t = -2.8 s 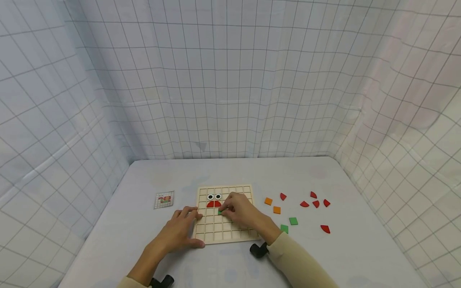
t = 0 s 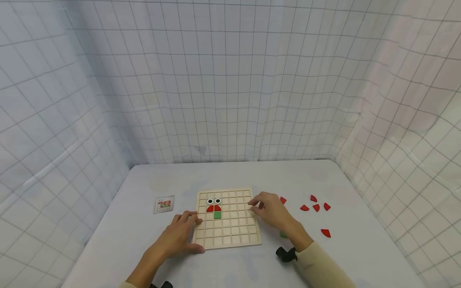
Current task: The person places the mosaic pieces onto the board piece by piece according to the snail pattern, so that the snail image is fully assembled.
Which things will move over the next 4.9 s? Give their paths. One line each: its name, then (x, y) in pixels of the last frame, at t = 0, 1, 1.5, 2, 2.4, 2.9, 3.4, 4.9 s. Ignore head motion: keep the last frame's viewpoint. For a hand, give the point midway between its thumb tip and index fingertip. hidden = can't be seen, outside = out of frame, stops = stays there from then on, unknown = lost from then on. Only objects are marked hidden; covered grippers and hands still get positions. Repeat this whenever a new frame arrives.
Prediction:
red quarter-circle tile: (283, 200) (283, 200) (282, 200) (283, 202) (276, 204) (260, 208) (242, 212) (218, 223)
right hand: (243, 207) (273, 202) (272, 204) (274, 205) (267, 206) (252, 210) (235, 216) (210, 226)

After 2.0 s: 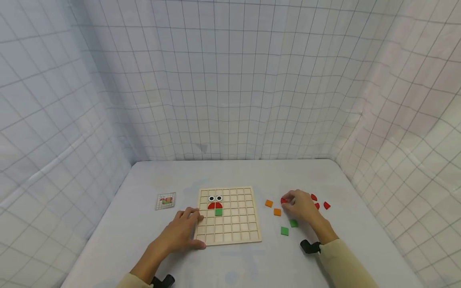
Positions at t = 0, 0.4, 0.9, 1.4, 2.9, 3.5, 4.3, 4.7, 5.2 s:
red quarter-circle tile: (284, 201) (277, 202) (261, 206) (243, 210) (219, 220) stops
right hand: (274, 203) (268, 204) (253, 207) (236, 214) (211, 223) (210, 222) (211, 221) (212, 221) (221, 218)

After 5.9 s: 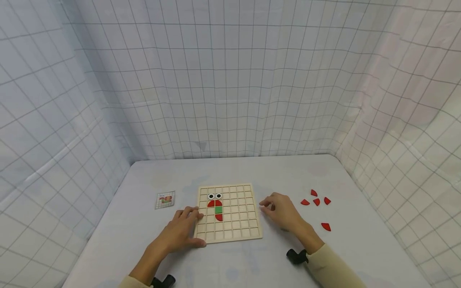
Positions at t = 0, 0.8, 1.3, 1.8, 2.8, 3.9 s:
green square tile: (285, 227) (285, 227) (285, 227) (284, 227) (261, 222) (231, 220)
right hand: (254, 208) (273, 220) (277, 228) (277, 228) (253, 222) (224, 220)

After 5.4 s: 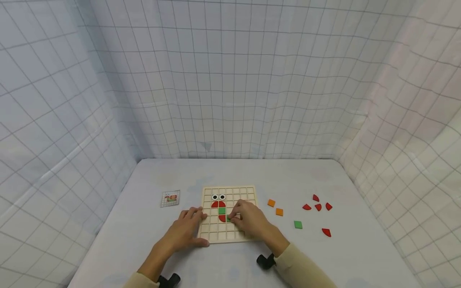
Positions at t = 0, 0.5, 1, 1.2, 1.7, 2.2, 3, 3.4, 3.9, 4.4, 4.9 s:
green square tile: (298, 225) (298, 225) (298, 225) (298, 225) (298, 225) (298, 225) (297, 224) (296, 225) (294, 224) (289, 223) (279, 222)
right hand: (223, 220) (224, 221) (233, 223) (241, 221) (263, 219) (280, 221) (286, 226) (287, 226) (285, 227) (280, 224) (270, 224)

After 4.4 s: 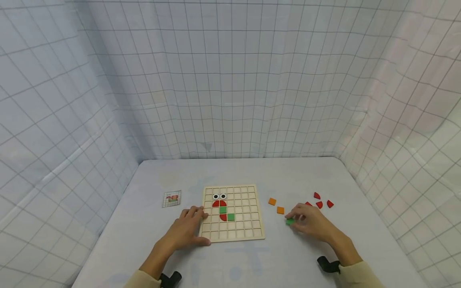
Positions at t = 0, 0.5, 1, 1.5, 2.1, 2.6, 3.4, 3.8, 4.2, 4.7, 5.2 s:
green square tile: (290, 222) (280, 221) (268, 219) (254, 220) (242, 220) (241, 218) stops
right hand: (281, 223) (271, 223) (259, 221) (247, 222) (235, 222) (234, 220) (233, 219) (231, 219) (231, 218) (233, 219) (249, 212)

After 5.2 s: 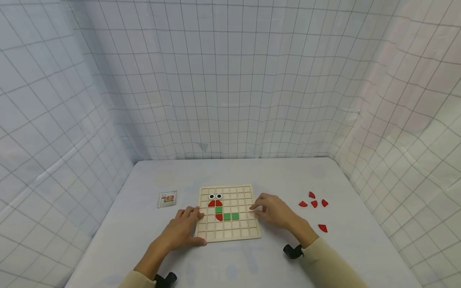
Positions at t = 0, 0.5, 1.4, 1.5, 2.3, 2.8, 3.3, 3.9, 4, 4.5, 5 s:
red quarter-circle tile: (303, 204) (303, 204) (303, 204) (303, 204) (300, 204) (295, 200) (282, 204) (261, 210) (256, 211) (245, 214) (242, 215)
right hand: (246, 212) (270, 206) (290, 206) (289, 206) (290, 200) (286, 197) (272, 203) (252, 209) (247, 210) (237, 212) (234, 213)

